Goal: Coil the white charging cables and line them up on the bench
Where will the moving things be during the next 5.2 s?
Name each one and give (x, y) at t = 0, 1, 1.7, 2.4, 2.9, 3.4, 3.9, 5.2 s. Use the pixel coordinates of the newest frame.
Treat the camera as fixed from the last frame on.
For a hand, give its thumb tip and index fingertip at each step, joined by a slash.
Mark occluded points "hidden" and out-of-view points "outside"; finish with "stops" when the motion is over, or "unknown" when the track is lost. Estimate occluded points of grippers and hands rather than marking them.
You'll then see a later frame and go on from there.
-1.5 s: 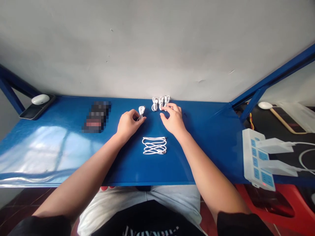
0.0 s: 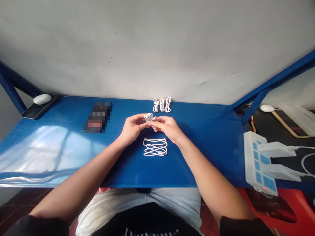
white charging cable: (150, 119) (148, 119) (149, 121) (151, 122) (153, 126) (153, 125) (152, 123) (148, 123)
black twist tie: hidden (151, 119) (151, 121) hidden hidden (159, 114) (181, 117) (187, 118)
left hand: (153, 124)/(151, 118) (149, 120)/(150, 120) (149, 122)/(151, 122) (154, 124)/(150, 122) (155, 126)/(153, 128) (153, 125)/(152, 127) (151, 123)/(149, 127) (148, 122)/(146, 116)
right hand: (150, 122)/(151, 123) (153, 121)/(151, 120) (155, 122)/(152, 124) (155, 120)/(153, 120) (154, 119)/(153, 120) (160, 114)/(160, 114) (182, 115)/(182, 113) (157, 126)/(155, 120)

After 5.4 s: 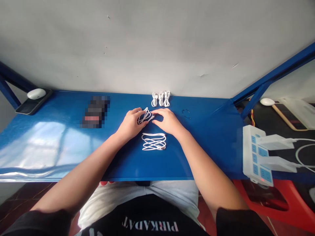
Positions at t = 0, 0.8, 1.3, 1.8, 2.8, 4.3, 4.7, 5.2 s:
white charging cable: (146, 117) (150, 122) (151, 123) (150, 124) (152, 133) stops
left hand: (147, 122)/(147, 112) (145, 124)/(148, 124) (149, 126)/(148, 126) (147, 122)/(149, 122) (154, 134)/(157, 132) (157, 136)/(158, 131) (156, 129)/(157, 128) (149, 113)/(150, 111)
right hand: (154, 121)/(150, 113) (156, 126)/(148, 112) (155, 129)/(149, 118) (153, 125)/(150, 119) (156, 130)/(157, 131) (165, 110)/(165, 101) (164, 109)/(167, 112) (167, 104)/(168, 106)

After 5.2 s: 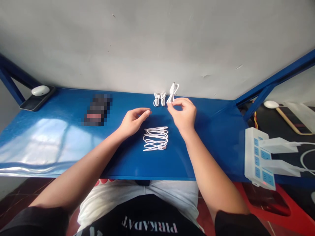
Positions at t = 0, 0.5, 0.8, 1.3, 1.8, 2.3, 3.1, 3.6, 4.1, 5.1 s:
white charging cable: (172, 94) (148, 109) (151, 109) (151, 110) (152, 118) (149, 113) (152, 114) (155, 117) (156, 122) (156, 122)
black twist tie: hidden hidden hidden hidden (154, 119) (149, 117) (154, 115) (157, 114) (188, 104) hidden
left hand: (151, 112)/(152, 111) (148, 110)/(149, 107) (150, 113)/(152, 108) (152, 114)/(152, 108) (155, 120)/(158, 119) (151, 114)/(150, 111) (151, 117)/(149, 115) (150, 118)/(154, 118) (153, 122)/(154, 120) (156, 124)/(156, 119)
right hand: (169, 104)/(170, 106) (151, 115)/(153, 113) (155, 111)/(153, 114) (153, 119)/(155, 118) (159, 122)/(158, 124) (150, 120)/(151, 121) (158, 112)/(156, 114) (158, 113)/(159, 114) (188, 101)/(188, 103) (166, 107)/(166, 105)

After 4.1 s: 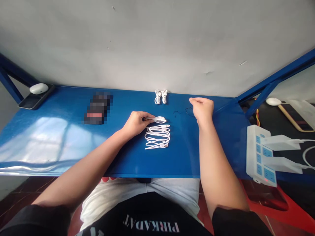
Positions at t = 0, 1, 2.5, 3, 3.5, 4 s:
white charging cable: (164, 96) (166, 99) (147, 104) (151, 106) stops
left hand: (155, 120)/(155, 118) (157, 122)/(157, 117) (150, 107)/(151, 105) (151, 112)/(153, 107) (154, 112)/(155, 110) (153, 110)/(154, 108)
right hand: (190, 98)/(190, 100) (167, 105)/(168, 103) (152, 111)/(155, 108) (156, 113)/(155, 113) (155, 116)/(156, 114) (159, 109)/(155, 112)

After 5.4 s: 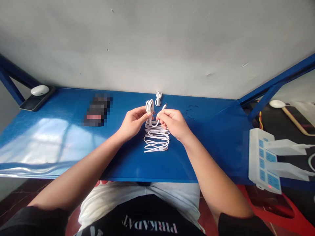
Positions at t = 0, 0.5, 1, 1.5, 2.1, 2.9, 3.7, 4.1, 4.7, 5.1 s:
left hand: (153, 114)/(155, 111) (154, 118)/(143, 97) (150, 113)/(150, 106) (151, 115)/(130, 94) (148, 114)/(146, 105) (150, 120)/(153, 115) (154, 104)/(154, 103) (153, 108)/(154, 108) (149, 111)/(152, 110) (149, 110)/(152, 110)
right hand: (158, 116)/(157, 120) (155, 117)/(155, 123) (154, 119)/(154, 126) (154, 115)/(149, 121) (186, 108)/(185, 113) (157, 115)/(153, 114) (158, 108)/(155, 102) (159, 107)/(155, 105) (157, 107)/(156, 107) (156, 108)/(156, 109)

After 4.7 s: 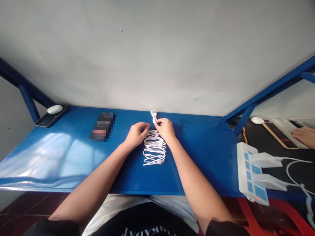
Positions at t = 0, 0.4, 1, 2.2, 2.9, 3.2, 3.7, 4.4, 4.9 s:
white charging cable: (154, 117) (152, 118) (149, 120) (149, 132) (151, 132) (151, 132) (147, 132) (149, 132) (152, 134)
left hand: (148, 128)/(151, 127) (149, 127)/(151, 127) (150, 125)/(151, 122) (149, 133)/(152, 131) (151, 136)/(153, 131) (152, 137)/(152, 132) (149, 131)/(150, 131) (150, 134)/(152, 131) (154, 137)/(154, 133)
right hand: (156, 123)/(155, 123) (155, 124)/(155, 126) (150, 130)/(153, 130) (153, 134)/(155, 134) (154, 135)/(153, 137) (155, 134)/(155, 135) (156, 135)/(150, 137) (153, 136)/(154, 136) (157, 135)/(156, 134)

